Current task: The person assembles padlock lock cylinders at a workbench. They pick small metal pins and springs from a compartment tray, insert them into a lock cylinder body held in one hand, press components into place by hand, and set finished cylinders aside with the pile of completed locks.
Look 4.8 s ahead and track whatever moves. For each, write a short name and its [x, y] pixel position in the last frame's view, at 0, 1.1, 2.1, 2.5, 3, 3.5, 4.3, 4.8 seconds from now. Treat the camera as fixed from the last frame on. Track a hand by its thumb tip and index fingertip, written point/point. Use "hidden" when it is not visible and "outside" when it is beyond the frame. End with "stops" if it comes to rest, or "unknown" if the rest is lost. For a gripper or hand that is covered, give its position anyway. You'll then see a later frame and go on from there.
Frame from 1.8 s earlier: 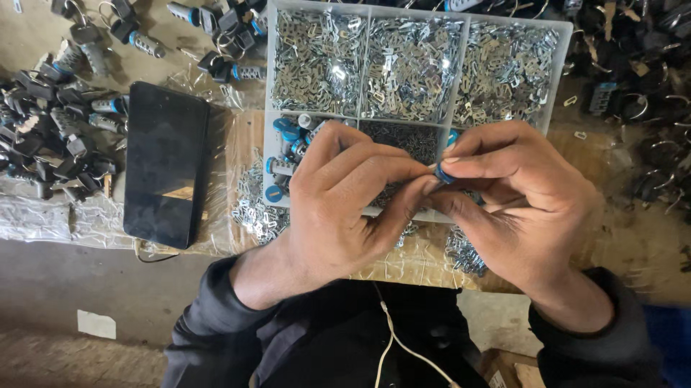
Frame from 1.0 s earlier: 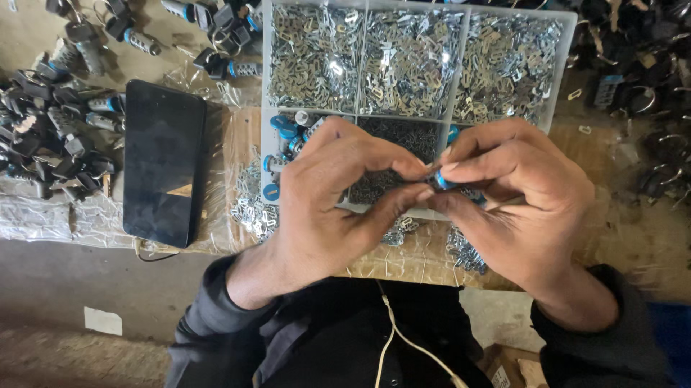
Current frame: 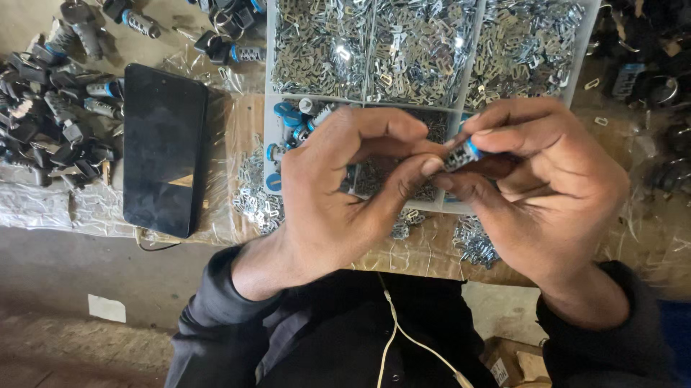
gray lock cylinder with blue cap: [461, 155] [489, 145] [494, 299] [641, 322] [475, 322] [427, 317] [454, 336] [452, 333]
pair of black-headed keys on a ring: hidden hidden hidden [573, 280] [521, 264] stops
left hand: [426, 159]/[411, 130] [405, 157]/[421, 142] [409, 274]/[406, 260] [501, 293]/[525, 277] [382, 276]/[389, 270] [391, 269]/[410, 233] [415, 278]/[424, 242] [399, 285]/[414, 264]
right hand: [458, 165]/[481, 134] [474, 161]/[506, 104] [481, 314]/[508, 299] [593, 319]/[669, 316] [461, 338]/[492, 315] [425, 347]/[439, 305] [445, 357]/[470, 326] [442, 354]/[467, 321]

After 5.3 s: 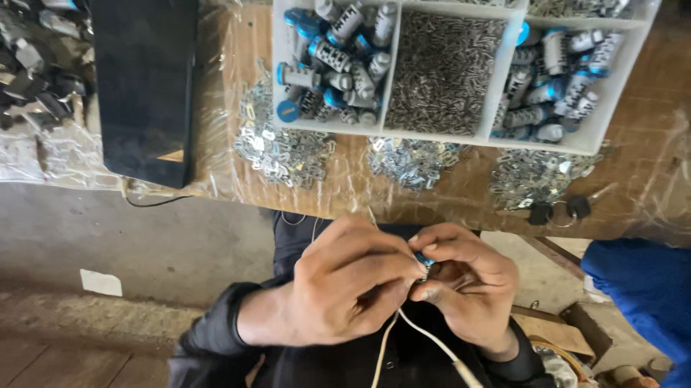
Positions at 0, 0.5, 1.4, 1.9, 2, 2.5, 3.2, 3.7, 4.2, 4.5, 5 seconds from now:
gray lock cylinder with blue cap: [422, 266] [429, 268] [442, 273] [419, 259] [420, 264] [425, 292] [440, 276] [391, 266] [382, 283] [387, 281] [437, 273]
left hand: [401, 271]/[403, 264] [374, 292]/[385, 282] [413, 252]/[428, 244] [406, 283]/[425, 266] [394, 283]/[420, 276] [425, 299]/[445, 261] [408, 267]/[424, 261] [360, 287]/[387, 277] [340, 225]/[326, 185] [306, 235]/[324, 224] [409, 277]/[423, 271]
right hand: [418, 285]/[428, 247] [404, 292]/[398, 265] [439, 288]/[452, 251] [417, 284]/[423, 249] [406, 287]/[409, 260] [425, 311]/[424, 280] [437, 292]/[450, 258] [399, 281]/[393, 251] [384, 304]/[383, 268] [392, 297]/[393, 261] [429, 292]/[443, 250]

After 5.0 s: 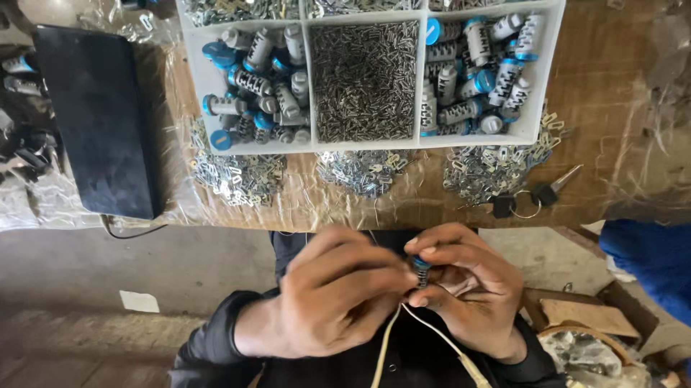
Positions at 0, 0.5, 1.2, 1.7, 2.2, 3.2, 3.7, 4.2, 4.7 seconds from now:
gray lock cylinder with blue cap: [420, 273] [367, 307] [415, 278] [413, 260] [378, 271] [393, 253] [404, 272] [415, 272] [412, 265]
left hand: [387, 281]/[393, 275] [353, 308]/[358, 277] [355, 247]/[364, 223] [386, 275]/[385, 271] [323, 265]/[317, 230] [367, 282]/[373, 268] [393, 283]/[396, 279] [391, 278]/[400, 279] [390, 276]/[407, 276]
right hand: [414, 292]/[423, 250] [370, 320]/[358, 299] [416, 295]/[418, 260] [410, 280]/[415, 243] [380, 292]/[374, 252] [393, 273]/[396, 235] [413, 297]/[406, 256] [410, 297]/[415, 251] [407, 288]/[414, 247]

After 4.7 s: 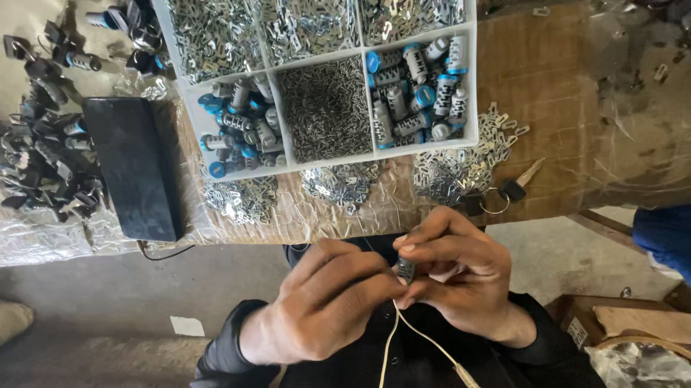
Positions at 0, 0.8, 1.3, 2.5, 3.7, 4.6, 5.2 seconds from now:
gray lock cylinder with blue cap: [405, 268] [549, 260] [637, 200] hidden hidden hidden hidden
gray lock cylinder with blue cap: hidden hidden hidden [448, 93] [387, 87] [380, 109] [370, 112]
left hand: [382, 279]/[391, 276] [452, 245]/[478, 208] [478, 233]/[505, 196] [340, 110]/[336, 91] [334, 123]/[334, 81] [350, 115]/[327, 106] [354, 129]/[324, 126]
right hand: [403, 290]/[404, 250] [556, 281]/[561, 250] [628, 213]/[655, 196] [458, 96]/[451, 76] [392, 122]/[391, 63] [388, 123]/[385, 88] [382, 126]/[379, 100]

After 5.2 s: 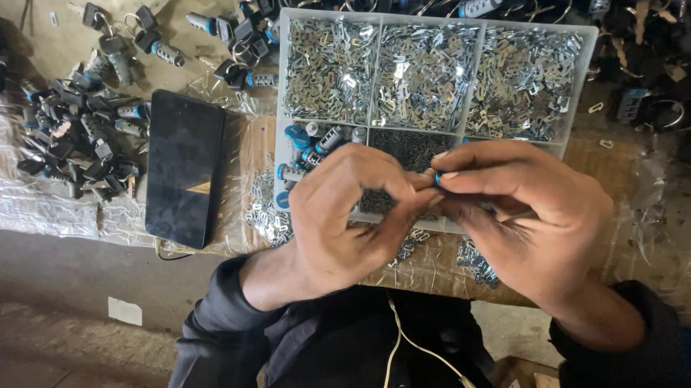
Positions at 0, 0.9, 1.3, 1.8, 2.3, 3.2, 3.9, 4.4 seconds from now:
gray lock cylinder with blue cap: [437, 182] [441, 181] [468, 156] [454, 161] [458, 157] [439, 179] [444, 176] [464, 152]
left hand: [425, 196]/[404, 190] [425, 192]/[401, 183] [418, 179]/[416, 168] [400, 187]/[431, 140] [423, 189]/[420, 175] [424, 182]/[419, 168] [419, 191]/[423, 174] [428, 181]/[418, 172]
right hand: [443, 195]/[452, 176] [450, 195]/[459, 175] [464, 176]/[483, 134] [456, 181]/[471, 144] [458, 179]/[473, 131] [441, 195]/[451, 168] [446, 190]/[458, 165] [463, 175]/[479, 136]

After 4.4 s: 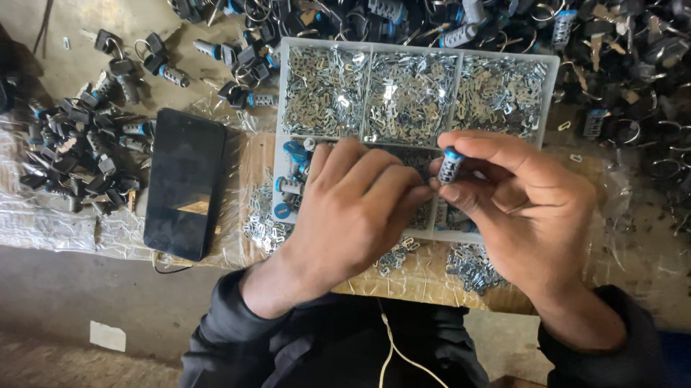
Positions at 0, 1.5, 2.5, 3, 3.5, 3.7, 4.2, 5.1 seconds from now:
gray lock cylinder with blue cap: [449, 166] [448, 164] [456, 164] [442, 185] [458, 160] [452, 163] [437, 187] [442, 150]
left hand: [417, 193]/[408, 185] [413, 186]/[413, 171] [414, 194]/[404, 188] [421, 197]/[422, 182] [418, 198]/[416, 183] [419, 195]/[414, 184] [412, 197]/[409, 186] [390, 176]/[395, 139]
right hand: [450, 187]/[462, 151] [445, 187]/[460, 146] [447, 186]/[465, 155] [438, 200]/[451, 170] [449, 182]/[468, 142] [445, 189]/[463, 150] [434, 199]/[447, 170] [428, 176]/[450, 131]

